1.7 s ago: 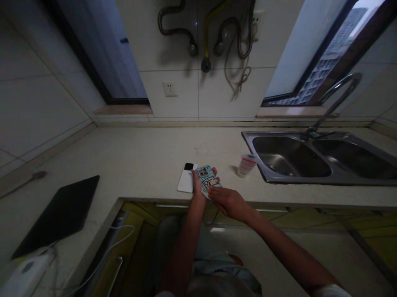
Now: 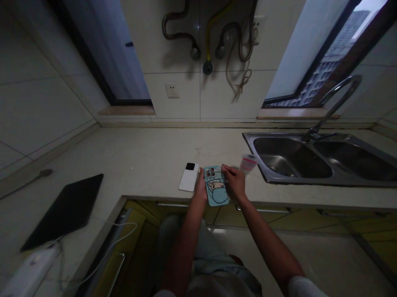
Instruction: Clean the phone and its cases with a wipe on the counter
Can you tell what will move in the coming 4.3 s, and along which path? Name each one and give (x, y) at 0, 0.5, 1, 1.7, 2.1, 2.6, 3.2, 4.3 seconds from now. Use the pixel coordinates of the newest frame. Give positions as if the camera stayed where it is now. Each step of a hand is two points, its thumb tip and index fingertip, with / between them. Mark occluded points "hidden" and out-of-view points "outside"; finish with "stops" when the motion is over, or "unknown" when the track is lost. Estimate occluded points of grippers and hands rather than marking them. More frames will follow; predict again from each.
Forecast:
small white wipe: (223, 172) (198, 167) hidden hidden hidden hidden hidden hidden
right hand: (222, 169)/(221, 166) (204, 169)/(200, 168) (208, 177)/(205, 175) (212, 181)/(208, 177) (209, 178)/(208, 176) (213, 176)/(212, 177) (214, 171)/(212, 171) (216, 174)/(214, 175)

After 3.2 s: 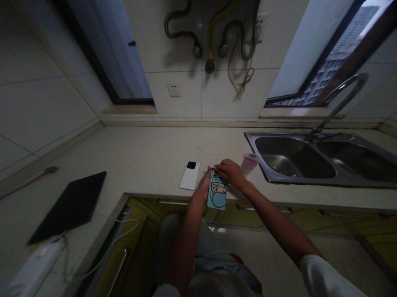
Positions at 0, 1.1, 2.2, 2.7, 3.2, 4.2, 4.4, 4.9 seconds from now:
teal cartoon phone case: (218, 189) (216, 186) (215, 183) (215, 182) (215, 181) (213, 179) (212, 180) (197, 172)
white smartphone: (190, 175) (190, 175) (190, 175) (190, 175) (190, 175) (192, 174) (190, 173) (186, 167)
small white wipe: hidden hidden (225, 185) (225, 174) (225, 174) (225, 174) (225, 174) (213, 174)
left hand: (211, 167)/(223, 169) (206, 166)/(218, 165) (204, 160)/(209, 169) (210, 167)/(204, 164) (203, 163)/(201, 159) (197, 177)/(188, 168) (195, 172)/(187, 165) (180, 164)/(190, 162)
right hand: (215, 170)/(213, 170) (217, 173)/(216, 174) (229, 182)/(230, 183) (225, 180)/(222, 171) (219, 182)/(216, 180) (218, 181)/(215, 179) (216, 180)/(214, 177) (213, 176)/(212, 172)

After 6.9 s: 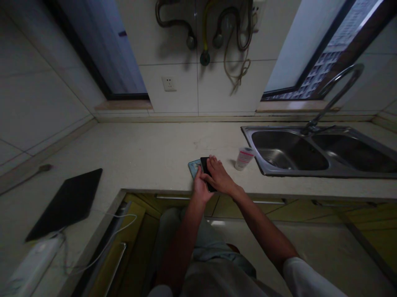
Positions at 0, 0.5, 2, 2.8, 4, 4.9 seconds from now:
small white wipe: (206, 175) (208, 170) (203, 186) (197, 193) hidden (210, 174)
left hand: (202, 165)/(211, 160) (205, 169)/(209, 169) (194, 168)/(206, 163) (188, 172)/(203, 165) (195, 173)/(206, 169) (197, 171)/(208, 168)
right hand: (202, 176)/(204, 160) (212, 173)/(211, 172) (214, 193)/(203, 189) (206, 200)/(195, 191) (195, 192)/(192, 178) (214, 184)/(205, 178)

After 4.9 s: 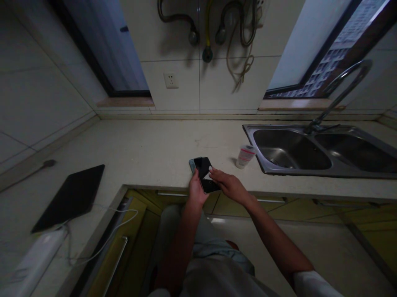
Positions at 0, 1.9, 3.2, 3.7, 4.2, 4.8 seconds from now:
white smartphone: (207, 174) (203, 174) (211, 182) (201, 174) stops
small white wipe: (210, 171) (216, 176) hidden hidden (198, 184) (193, 179)
left hand: (198, 168)/(209, 166) (202, 164)/(202, 166) (197, 165)/(214, 167) (185, 169)/(202, 163) (186, 165)/(200, 159) (191, 167)/(206, 162)
right hand: (214, 181)/(206, 175) (220, 182)/(217, 174) (199, 160)/(193, 163) (198, 182)/(191, 182) (206, 199)/(195, 202) (200, 196)/(191, 181)

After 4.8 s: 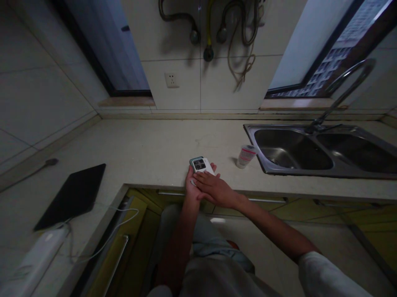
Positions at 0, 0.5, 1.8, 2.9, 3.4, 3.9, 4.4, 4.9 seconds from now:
white smartphone: (203, 171) (203, 177) (201, 176) (204, 179) (210, 187) (205, 172) (206, 181) (211, 171)
small white wipe: (194, 179) (205, 185) (199, 173) (209, 167) (202, 170) (195, 172) (211, 165) (197, 166)
right hand: (200, 196)/(192, 181) (209, 210)/(204, 187) (200, 201)/(199, 176) (204, 187)/(205, 171) (194, 178)/(194, 165) (194, 196)/(191, 180) (206, 189)/(205, 172) (191, 186)/(191, 169)

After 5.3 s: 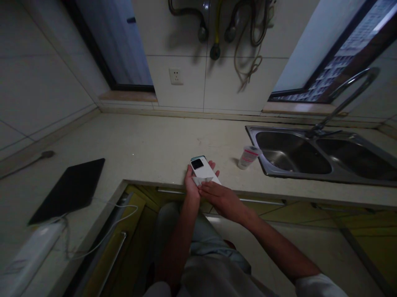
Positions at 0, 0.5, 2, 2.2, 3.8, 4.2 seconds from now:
teal cartoon phone case: (197, 158) (197, 158) (197, 158) (197, 158) (202, 171) (200, 168)
white smartphone: (204, 172) (205, 174) (203, 173) (201, 173) (211, 167) (209, 166)
small white wipe: (201, 181) (211, 179) (221, 165) (221, 164) (228, 164) (228, 164)
left hand: (190, 166)/(205, 161) (192, 165)/(205, 159) (193, 163)/(204, 159) (193, 163)/(201, 159) (198, 163)/(195, 157) (198, 159)/(200, 160)
right hand: (204, 202)/(195, 192) (222, 194)/(214, 190) (224, 169)/(219, 165) (222, 168)/(218, 165) (217, 168)/(215, 168) (212, 168)/(213, 163)

